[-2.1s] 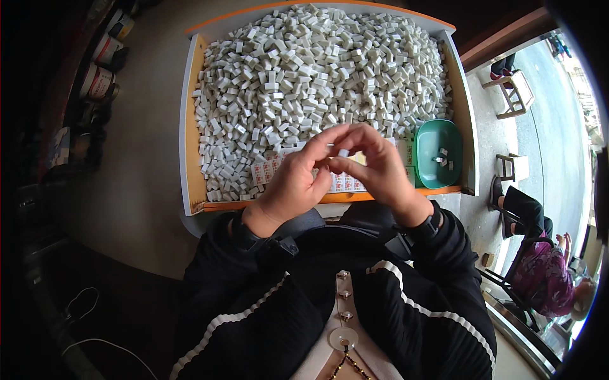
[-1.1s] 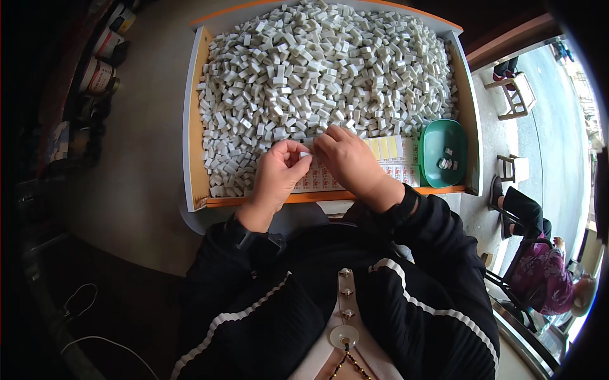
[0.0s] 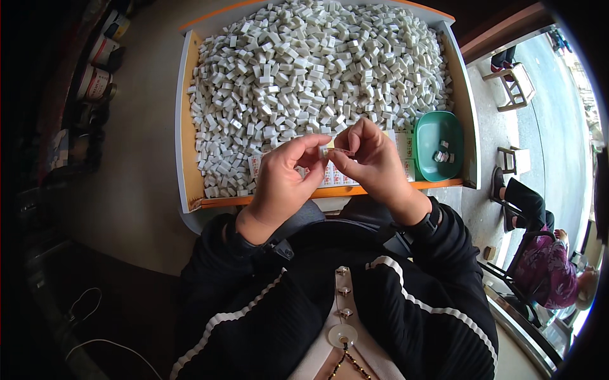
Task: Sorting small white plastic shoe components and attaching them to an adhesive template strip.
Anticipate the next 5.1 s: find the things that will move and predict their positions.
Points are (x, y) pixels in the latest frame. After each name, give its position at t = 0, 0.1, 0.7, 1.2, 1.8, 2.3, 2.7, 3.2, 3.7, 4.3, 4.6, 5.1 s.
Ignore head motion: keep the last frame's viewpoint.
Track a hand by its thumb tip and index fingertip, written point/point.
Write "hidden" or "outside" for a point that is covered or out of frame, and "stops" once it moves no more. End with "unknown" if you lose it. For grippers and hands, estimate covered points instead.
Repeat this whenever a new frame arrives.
label strip with yellow backing: (331, 145) (331, 145) (331, 145) (331, 145) (331, 145) (331, 145) (331, 145) (331, 145) (331, 145) (382, 142) (397, 138) (397, 138)
small white plastic block: (324, 152) (324, 153) (323, 147) (326, 149) (338, 165) (330, 161) (341, 160) hidden hidden hidden hidden hidden
small white plastic block: hidden hidden hidden hidden hidden hidden hidden (274, 133) (293, 137) (317, 143) (314, 145) (324, 146)
left hand: (320, 162)/(324, 138) (321, 162)/(326, 139) (322, 154)/(325, 144) (314, 156)/(330, 142) (323, 170)/(349, 159) (325, 156)/(339, 140) (323, 151)/(330, 134) (281, 134)/(275, 126) (284, 132)/(283, 124) (317, 145)/(316, 141) (316, 144)/(316, 138) (321, 156)/(325, 137)
right hand: (329, 157)/(353, 149) (329, 158)/(352, 150) (331, 155)/(350, 147) (324, 160)/(342, 144) (321, 175)/(339, 149) (325, 175)/(342, 144) (338, 169)/(348, 155) (378, 145)/(387, 129) (306, 149)/(307, 143) (339, 154)/(335, 145) (346, 157)/(348, 149) (334, 152)/(356, 139)

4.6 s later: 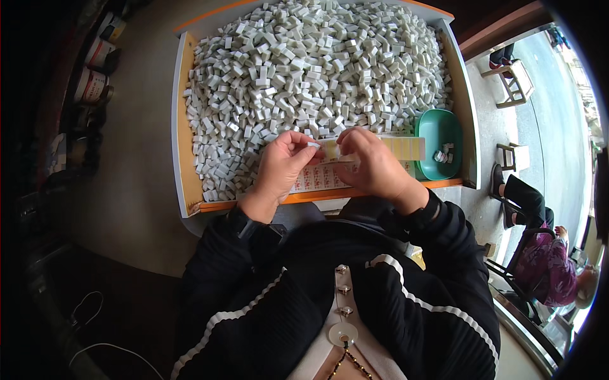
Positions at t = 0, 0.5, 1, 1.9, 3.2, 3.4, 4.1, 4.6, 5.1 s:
small white plastic block: (313, 146) (323, 148) (326, 153) (326, 145) hidden hidden hidden hidden hidden
small white plastic block: hidden hidden hidden hidden hidden (305, 132) (306, 150) (321, 153) (323, 152)
left hand: (315, 145)/(315, 140) (321, 158)/(324, 139) (328, 158)/(327, 138) (321, 155)/(331, 121) (302, 135)/(294, 129) (304, 137)/(296, 137) (311, 156)/(315, 147) (321, 161)/(323, 142) (325, 160)/(324, 143)
right hand: (345, 159)/(347, 150) (334, 154)/(356, 141) (333, 155)/(353, 146) (328, 156)/(340, 147) (324, 151)/(324, 141) (324, 150)/(322, 140) (336, 162)/(339, 152) (329, 157)/(350, 148) (327, 158)/(346, 151)

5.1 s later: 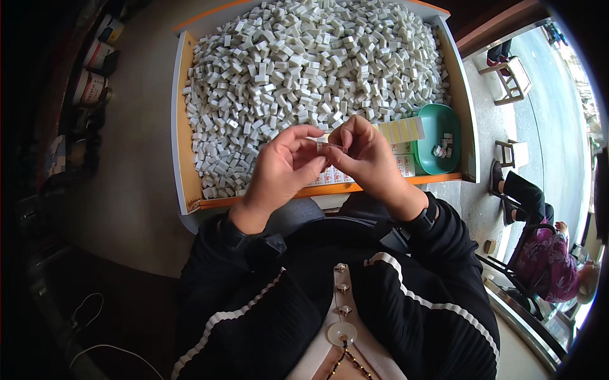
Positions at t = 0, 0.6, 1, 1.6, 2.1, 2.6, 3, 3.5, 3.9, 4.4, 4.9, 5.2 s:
small white plastic block: (322, 147) (322, 142) (330, 155) (335, 157) (391, 145) (437, 138) (440, 138) hidden hidden hidden hidden hidden
left hand: (324, 155)/(323, 138) (315, 149)/(326, 141) (311, 169)/(336, 151) (315, 189)/(350, 153) (288, 141)/(292, 130) (273, 125)/(265, 121) (279, 130)/(275, 127) (297, 146)/(299, 136) (301, 152)/(302, 137) stops
right hand: (326, 153)/(344, 145) (324, 152)/(340, 143) (316, 167)/(336, 140) (319, 166)/(347, 144) (420, 135)/(433, 132) (449, 131)/(435, 129) (452, 134)/(437, 129) (336, 148)/(335, 135) (318, 152)/(311, 140) (328, 163)/(312, 143) (321, 152)/(316, 141) (331, 150)/(334, 141)

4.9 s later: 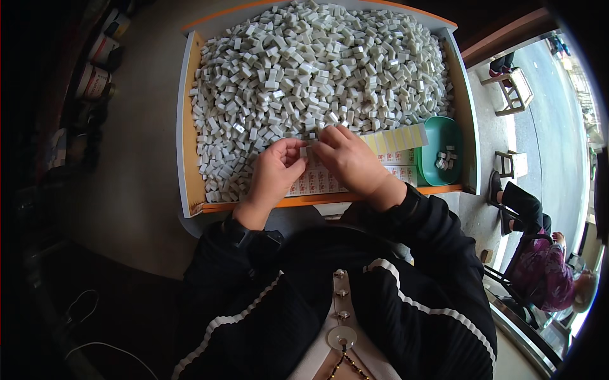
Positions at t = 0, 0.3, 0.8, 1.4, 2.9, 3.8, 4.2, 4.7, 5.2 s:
small white plastic block: (304, 152) (303, 152) (326, 161) (326, 157) (346, 160) hidden hidden hidden hidden
left hand: (306, 157)/(306, 144) (304, 160)/(305, 145) (324, 171)/(325, 150) (327, 168)/(328, 148) (327, 171)/(334, 116) (286, 166)/(284, 149) (291, 167)/(290, 149) (289, 157)/(283, 142) (275, 124)/(270, 116)
right hand: (325, 160)/(321, 150) (335, 159)/(339, 150) (335, 167)/(357, 157) (333, 168)/(351, 160) (346, 161)/(359, 153) (315, 164)/(308, 146) (318, 170)/(309, 154) (328, 181)/(321, 154) (336, 173)/(335, 137)

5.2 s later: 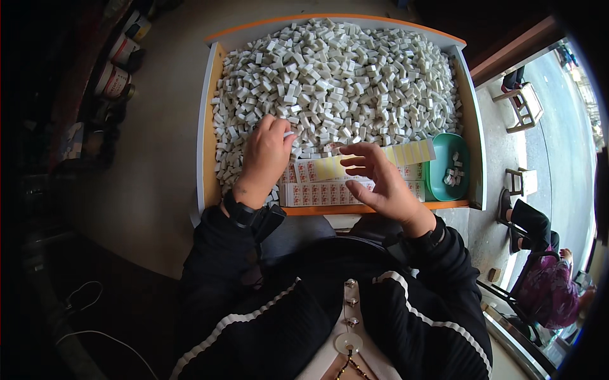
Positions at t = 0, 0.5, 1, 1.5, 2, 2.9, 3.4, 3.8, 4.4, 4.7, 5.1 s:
small white plastic block: (288, 135) (331, 162) (337, 168) (341, 169) (339, 165) (345, 171) hidden hidden hidden hidden hidden
small red-printed sticker: (336, 146) (346, 170) (358, 166) (359, 168) hidden hidden hidden hidden hidden hidden hidden
left hand: (292, 136)/(288, 128) (334, 165)/(338, 156) (338, 177)/(339, 155) (346, 180)/(345, 157) (341, 171)/(343, 163) (340, 186)/(348, 121) (320, 73)/(326, 44) (289, 75)/(287, 53) (290, 60)/(289, 37) (329, 75)/(338, 52) (278, 94)/(286, 75)
right hand: (348, 185)/(348, 150) (355, 169)/(368, 158) (348, 172)/(371, 163) (347, 173)/(368, 165) (351, 171)/(367, 165) (343, 182)/(354, 165) (448, 165)/(460, 158) (445, 149)/(458, 138) (386, 75)/(385, 50) (410, 79)/(405, 55) (428, 90)/(427, 68)

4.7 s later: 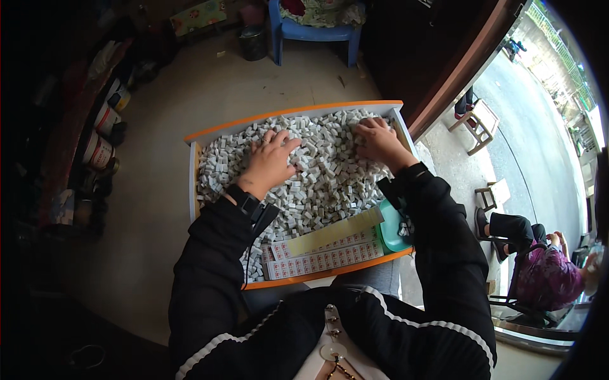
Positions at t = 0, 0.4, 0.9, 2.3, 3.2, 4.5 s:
label strip with yellow backing: (325, 237) (325, 237) (316, 239) (351, 234) (345, 239) (314, 246)
left hand: (289, 166)/(294, 144) (251, 187)/(255, 171) (281, 243)/(280, 231) (293, 245)/(292, 241) (284, 243)/(280, 241) (289, 240)/(287, 234)
right hand: (359, 151)/(352, 131) (374, 159)/(370, 140) (341, 235)/(333, 219) (305, 246)/(306, 236) (313, 257)/(300, 247) (315, 242)/(323, 234)

